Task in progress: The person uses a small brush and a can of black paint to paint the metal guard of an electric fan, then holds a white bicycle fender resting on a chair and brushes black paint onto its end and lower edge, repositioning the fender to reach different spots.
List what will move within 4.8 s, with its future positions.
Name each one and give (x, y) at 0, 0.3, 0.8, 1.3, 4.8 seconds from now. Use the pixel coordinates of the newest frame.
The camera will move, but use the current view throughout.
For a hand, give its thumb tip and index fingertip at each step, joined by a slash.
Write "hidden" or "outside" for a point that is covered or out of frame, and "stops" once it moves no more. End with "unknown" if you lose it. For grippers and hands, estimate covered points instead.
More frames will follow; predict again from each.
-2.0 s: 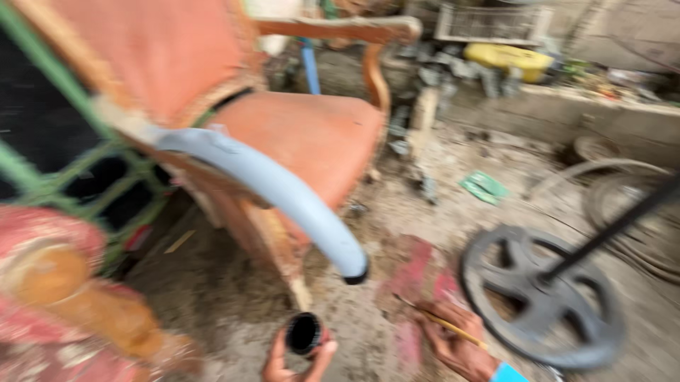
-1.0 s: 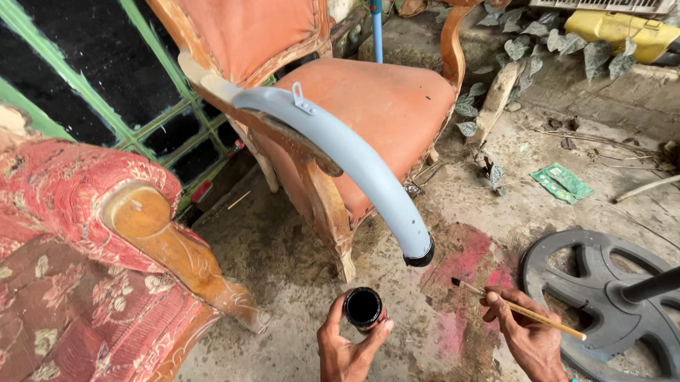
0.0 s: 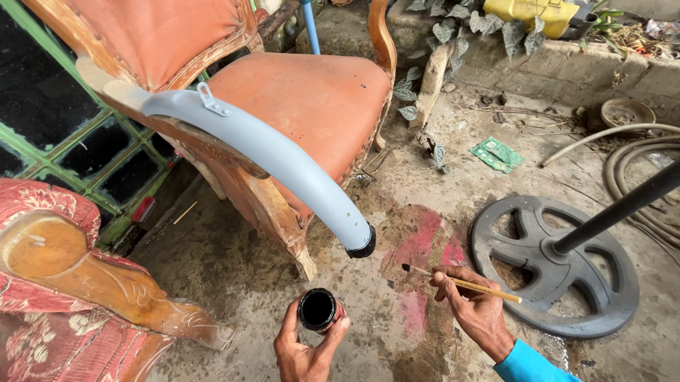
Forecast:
small wooden-handled paintbrush: (462, 283) (463, 285) (466, 286) (461, 284) (485, 311)

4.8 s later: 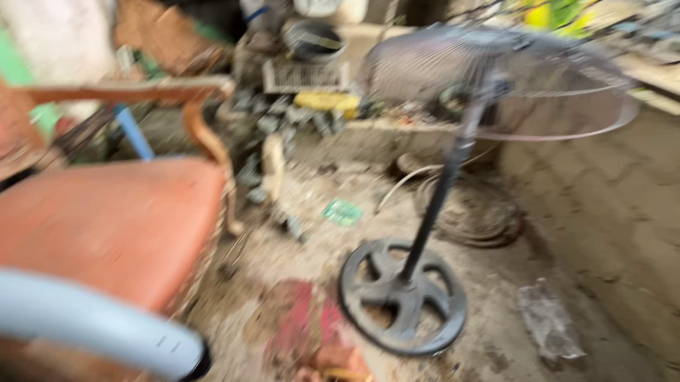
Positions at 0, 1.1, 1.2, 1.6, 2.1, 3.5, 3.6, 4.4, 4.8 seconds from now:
small wooden-handled paintbrush: (342, 374) hidden hidden hidden hidden outside outside outside outside
right hand: (299, 363)/(298, 354) (549, 307)/(533, 294) (630, 325)/(608, 308) unknown

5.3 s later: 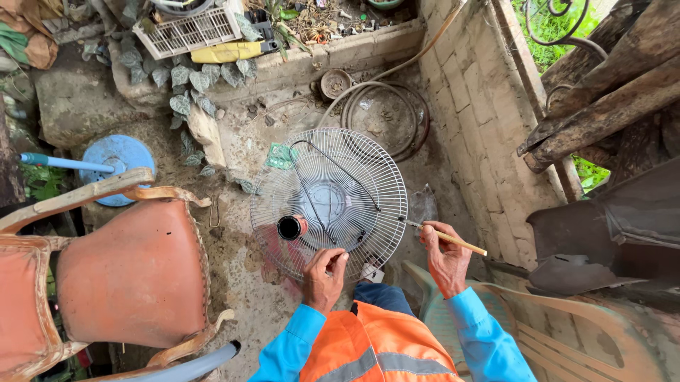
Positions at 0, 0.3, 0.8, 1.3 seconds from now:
small wooden-handled paintbrush: (443, 236) (442, 228) (443, 213) (444, 238)
left hand: (347, 253)/(343, 251) (347, 252)/(344, 250) (341, 253)/(337, 254) (364, 245)/(360, 246)
right hand: (425, 221)/(423, 215) (425, 212)/(422, 210) (430, 196)/(422, 204) (427, 227)/(423, 217)

